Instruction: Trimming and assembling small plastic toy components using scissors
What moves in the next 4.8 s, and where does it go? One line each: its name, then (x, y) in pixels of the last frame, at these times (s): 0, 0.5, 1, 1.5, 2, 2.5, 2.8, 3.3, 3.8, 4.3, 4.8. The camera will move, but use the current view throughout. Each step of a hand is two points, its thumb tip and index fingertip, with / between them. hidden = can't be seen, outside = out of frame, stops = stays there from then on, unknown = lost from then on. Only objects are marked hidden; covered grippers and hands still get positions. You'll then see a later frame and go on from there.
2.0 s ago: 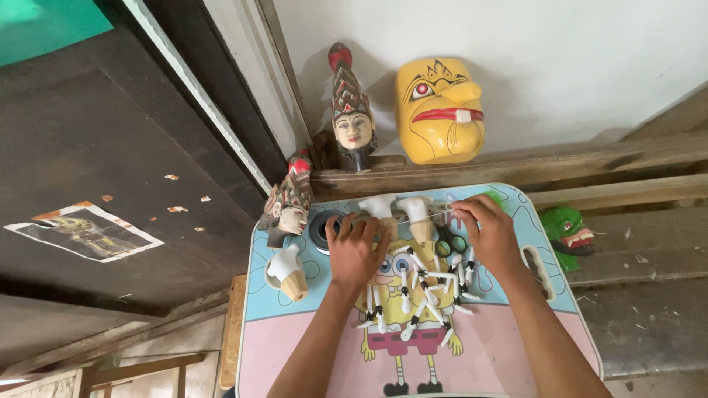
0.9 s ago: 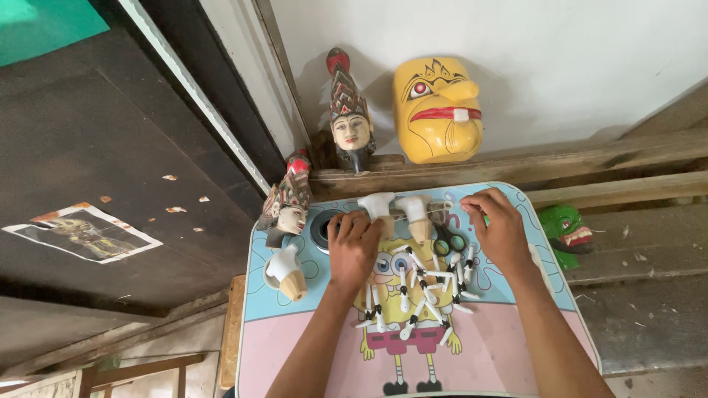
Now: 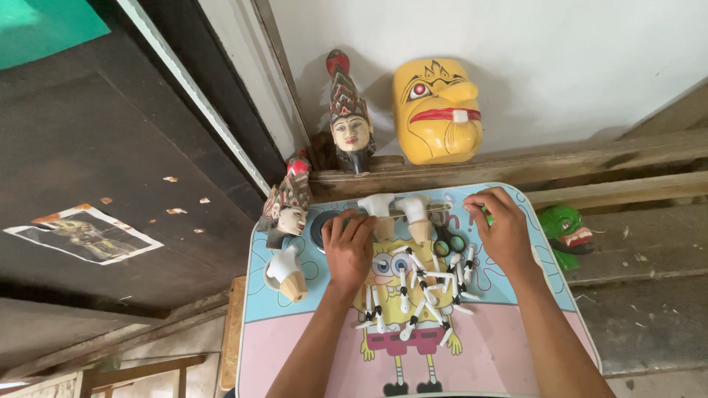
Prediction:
thin white string: (423, 213) (423, 214) (425, 212) (419, 229) (425, 214) (425, 213) (430, 211) (431, 214) (430, 214) (432, 214) (399, 225)
left hand: (373, 221)/(377, 220) (371, 223)/(378, 218) (406, 232)/(402, 215) (406, 239)/(412, 235) (382, 226)/(387, 224) (381, 226)/(385, 221) (383, 224)/(385, 221) (386, 228)/(387, 224) (385, 233)/(388, 227) (388, 235)/(390, 229) (390, 236)/(392, 230)
right hand: (466, 204)/(465, 203) (467, 206)/(464, 203) (451, 216)/(448, 213) (432, 232)/(430, 229) (462, 208)/(460, 208) (469, 206)/(466, 206) (474, 207)/(473, 205) (476, 206)/(474, 204) (475, 205)/(474, 203) (475, 207)/(475, 205) (485, 220)/(474, 209)

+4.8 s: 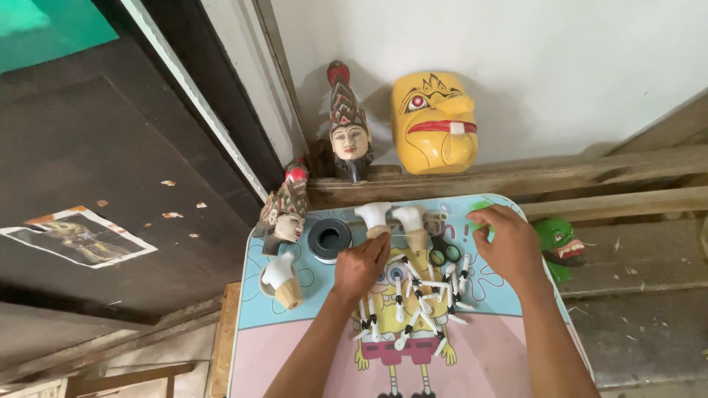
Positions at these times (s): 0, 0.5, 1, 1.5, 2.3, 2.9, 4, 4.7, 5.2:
black and green scissors: (441, 249) (440, 244) (447, 244) (458, 259) (438, 261) (406, 263) stops
right hand: (481, 231)/(471, 219) (438, 258)/(443, 236) (450, 255)/(443, 235) (464, 273)/(456, 240) (438, 276)/(420, 235) (406, 270)/(401, 229) (405, 274)/(396, 241) (405, 275)/(395, 253) (405, 277)/(395, 259)

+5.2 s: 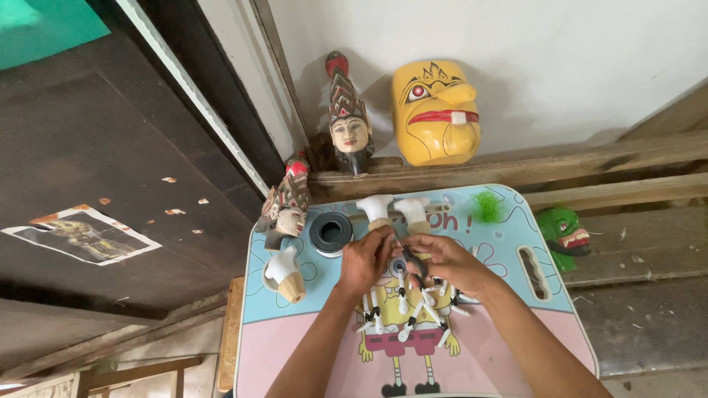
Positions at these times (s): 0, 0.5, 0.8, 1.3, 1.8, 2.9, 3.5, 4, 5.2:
black and green scissors: (412, 258) (410, 257) (410, 252) (413, 241) (452, 214) (466, 231) (467, 235) (463, 241) (478, 237)
white jointed puppet arm with black bands: (432, 276) (432, 276) (432, 276) (432, 276) (432, 276) (432, 276) (435, 277) (432, 262) (410, 240)
left hand: (392, 237)/(393, 235) (390, 237)/(393, 233) (390, 236)/(391, 233) (382, 231)/(382, 227) (379, 228)/(380, 226) (410, 252)/(408, 241) (434, 281)/(428, 273) (425, 265)/(421, 262) (407, 247)/(411, 241)
right hand: (406, 270)/(396, 252) (405, 270)/(394, 249) (406, 265)/(396, 242) (410, 253)/(411, 211) (450, 225)/(454, 187) (472, 239)/(463, 234) (469, 244)/(465, 237) (470, 248)/(462, 239) (413, 248)/(409, 245)

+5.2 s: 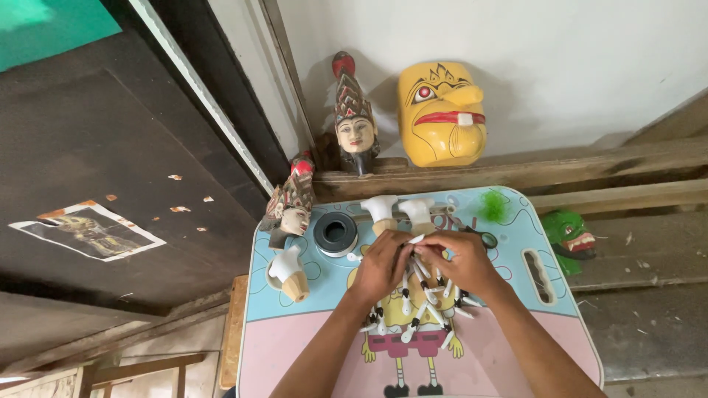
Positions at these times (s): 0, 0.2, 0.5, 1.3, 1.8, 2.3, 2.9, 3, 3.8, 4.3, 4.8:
thin white string: (418, 243) (434, 224) (457, 216) (425, 231) (424, 232) (417, 241) (415, 239) (416, 240) (426, 242) stops
white jointed puppet arm with black bands: (415, 240) (418, 242) (432, 261) (438, 273) stops
left hand: (412, 247)/(416, 241) (417, 249)/(417, 241) (429, 266)/(427, 260) (410, 244)/(414, 241) (411, 244)/(413, 240) (413, 246)/(418, 242) (420, 249)/(420, 239) stops
right hand: (418, 248)/(414, 245) (446, 223)/(440, 220) (478, 203)/(474, 205) (439, 224)/(436, 224) (443, 230)/(434, 216) (425, 239)/(416, 238) (420, 245)/(414, 238) (420, 240)/(414, 235) (434, 228)/(429, 227) (441, 224)/(438, 228) (440, 229)/(435, 228)

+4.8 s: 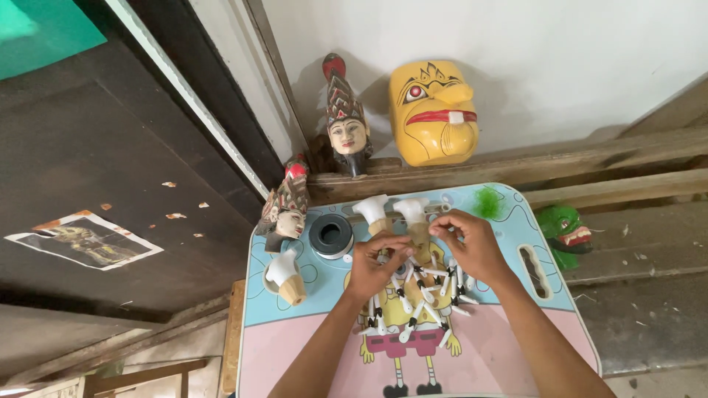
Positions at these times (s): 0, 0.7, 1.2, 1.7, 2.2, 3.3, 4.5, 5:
thin white string: (423, 237) (426, 232) (425, 232) (426, 232) (425, 231) (420, 228) (407, 234) (403, 236)
left hand: (414, 251)/(412, 239) (413, 250)/(411, 240) (412, 249)/(410, 238) (412, 249)/(409, 239) (408, 245)/(409, 239) (397, 238)/(400, 236) stops
right hand: (434, 227)/(429, 226) (445, 218)/(439, 223) (446, 216)/(440, 221) (449, 213)/(443, 222) (451, 214)/(444, 224) (446, 219)/(443, 223) (418, 241)/(410, 224) (402, 245)/(401, 234)

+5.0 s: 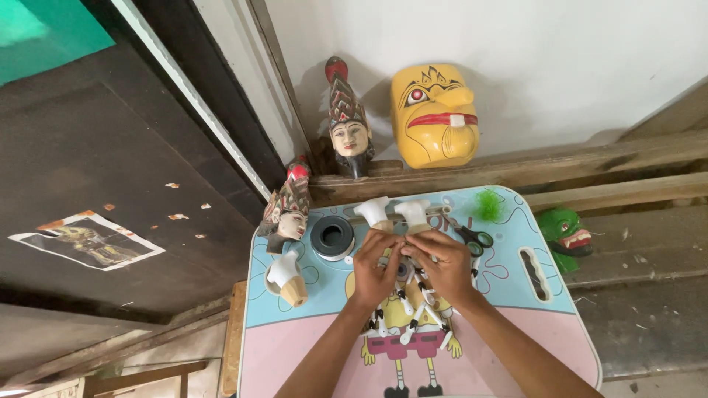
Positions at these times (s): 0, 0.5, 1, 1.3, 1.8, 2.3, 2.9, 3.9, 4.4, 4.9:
thin white string: (404, 238) (405, 237) (413, 235) (416, 235) (420, 234) (421, 234) (425, 232) (435, 224) (434, 224) (429, 229)
white jointed puppet arm with black bands: (435, 274) (435, 274) (435, 274) (435, 274) (435, 274) (435, 274) (435, 274) (435, 274) (434, 270) (414, 240)
left hand: (402, 241)/(407, 238) (404, 242)/(408, 238) (409, 243)/(411, 242) (409, 244)/(413, 243) (410, 244)/(414, 242) (409, 244)/(413, 243) (411, 246)/(413, 244) (426, 262)/(423, 247) (432, 276)/(430, 270) (413, 247)/(414, 240)
right hand: (403, 247)/(402, 236) (409, 242)/(405, 235) (421, 234)/(418, 227) (426, 232)/(424, 227) (432, 228)/(431, 223) (435, 225)/(433, 221) (439, 223)/(436, 218) (451, 214)/(445, 211) (449, 215)/(445, 209) (442, 218)/(437, 214)

